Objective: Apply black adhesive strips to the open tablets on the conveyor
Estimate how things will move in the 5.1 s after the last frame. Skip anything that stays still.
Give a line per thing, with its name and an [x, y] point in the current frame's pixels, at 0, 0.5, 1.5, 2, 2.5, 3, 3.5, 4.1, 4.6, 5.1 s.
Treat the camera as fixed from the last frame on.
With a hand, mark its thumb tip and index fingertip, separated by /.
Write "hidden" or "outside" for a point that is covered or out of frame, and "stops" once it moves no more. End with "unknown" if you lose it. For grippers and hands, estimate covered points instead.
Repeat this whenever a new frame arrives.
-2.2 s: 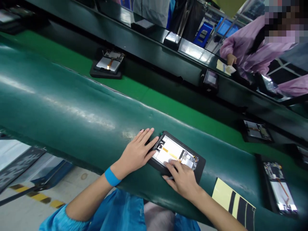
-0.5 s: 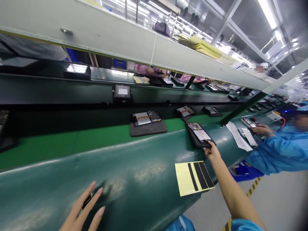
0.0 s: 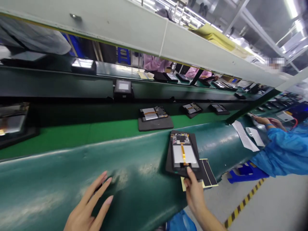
open tablet on black foam pad: [183, 151] [143, 161] [131, 168] [130, 169] [131, 168] [131, 167] [131, 167] [132, 167] stops
left hand: [107, 198]/[110, 179] [101, 198]/[103, 183] [117, 171]/[116, 170] [111, 178]/[113, 172] [119, 183]/[121, 171] [120, 183]/[122, 170] [120, 183]/[122, 170] [120, 184]/[122, 171] [120, 184]/[122, 170] [122, 183]/[123, 168]
right hand: [187, 169]/[189, 168] [167, 157]/[168, 148] [130, 169]/[126, 171] [127, 168]/[125, 171] [126, 169]/[125, 172] [126, 168]/[126, 171] [126, 168]/[126, 171] [126, 168]/[126, 171] [127, 169]/[125, 171] [127, 173]/[124, 168]

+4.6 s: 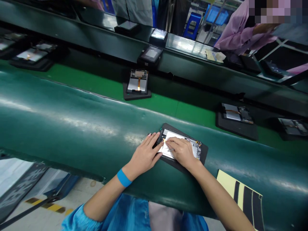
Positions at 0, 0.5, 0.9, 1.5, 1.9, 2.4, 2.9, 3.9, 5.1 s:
left hand: [160, 152]/[165, 143] [162, 152]/[165, 141] [160, 153]/[162, 142] [161, 153]/[165, 142] [162, 154]/[166, 142] [162, 154]/[166, 142] [160, 154]/[164, 141] [125, 139]/[141, 125] [126, 140]/[141, 125]
right hand: [168, 144]/[165, 144] [168, 148]/[166, 142] [167, 151]/[165, 142] [167, 154]/[164, 143] [171, 145]/[164, 145] [165, 138]/[165, 140] [168, 139]/[169, 138] [155, 145]/[157, 148] [156, 142]/[155, 144]

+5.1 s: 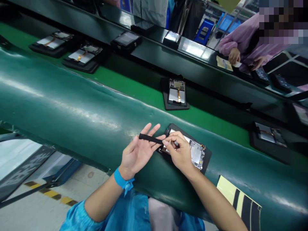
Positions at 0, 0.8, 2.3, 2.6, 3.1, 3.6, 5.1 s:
open tablet on black foam pad: [184, 150] [184, 150] [183, 153] [184, 153] [185, 150] [187, 150] [179, 91]
open tablet on black foam pad: [177, 92] [177, 92] [177, 92] [177, 92] [177, 92] [177, 92] [205, 105]
black adhesive strip: [151, 139] [145, 136] hidden hidden hidden hidden [188, 118]
small grey pick tool: [177, 144] [183, 139] [169, 134] [169, 135] [184, 125] [218, 164] hidden
left hand: [138, 135]/[152, 122] [137, 134]/[147, 124] [164, 152]/[169, 144] [166, 152]/[171, 142] [168, 151]/[172, 139] [169, 156]/[175, 144] [197, 113]/[193, 113]
right hand: [164, 141]/[163, 142] [172, 136]/[172, 140] [167, 137]/[166, 138] [167, 137]/[166, 137] [181, 126]/[179, 124] [213, 162]/[218, 155] [214, 119]/[218, 116]

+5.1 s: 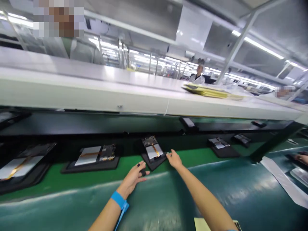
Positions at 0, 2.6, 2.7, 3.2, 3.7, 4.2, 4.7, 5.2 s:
open tablet on black foam pad: [153, 148] outside outside outside outside outside outside outside
black adhesive strip: [142, 171] [95, 228] outside hidden hidden hidden hidden hidden
small grey pick tool: hidden [180, 225] outside outside outside outside outside outside
left hand: [147, 162]/[146, 162] outside/[108, 216] outside/[111, 217] outside/[113, 227] outside outside outside outside
right hand: [168, 154]/[170, 149] [173, 220]/[174, 192] [178, 226]/[178, 197] outside outside outside outside outside

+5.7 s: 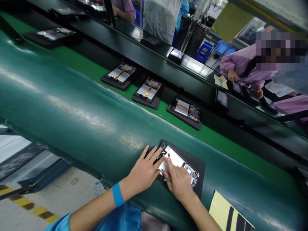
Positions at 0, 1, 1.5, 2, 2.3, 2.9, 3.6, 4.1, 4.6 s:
left hand: [161, 170]/[165, 157] [164, 173]/[166, 157] [163, 174]/[165, 157] [158, 161]/[161, 156] [160, 155]/[162, 148] [160, 155]/[161, 148] [159, 170]/[165, 158] [160, 170]/[165, 159] [161, 171]/[165, 158]
right hand: [166, 171]/[169, 156] [166, 171]/[168, 155] [166, 171]/[170, 153] [170, 169]/[175, 154] [171, 169]/[177, 154] [169, 171]/[173, 157] [173, 169]/[176, 153] [174, 167]/[177, 148] [170, 160]/[168, 144]

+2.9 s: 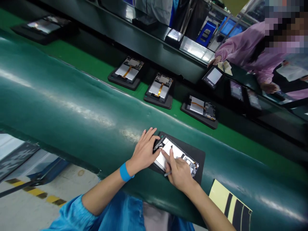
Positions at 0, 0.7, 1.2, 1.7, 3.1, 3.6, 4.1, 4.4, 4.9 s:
small grey pick tool: [167, 174] hidden hidden hidden [177, 147] [168, 147] hidden hidden hidden
left hand: [158, 148]/[159, 141] [157, 162]/[163, 151] [158, 163]/[164, 151] [159, 163]/[163, 151] [159, 164]/[162, 149] [155, 163]/[157, 151] [156, 164]/[160, 151] stops
right hand: [168, 163]/[171, 150] [171, 161]/[174, 146] [173, 159]/[175, 141] [169, 153]/[166, 136] [169, 146]/[169, 149] [163, 148]/[163, 152] [163, 147]/[163, 149] stops

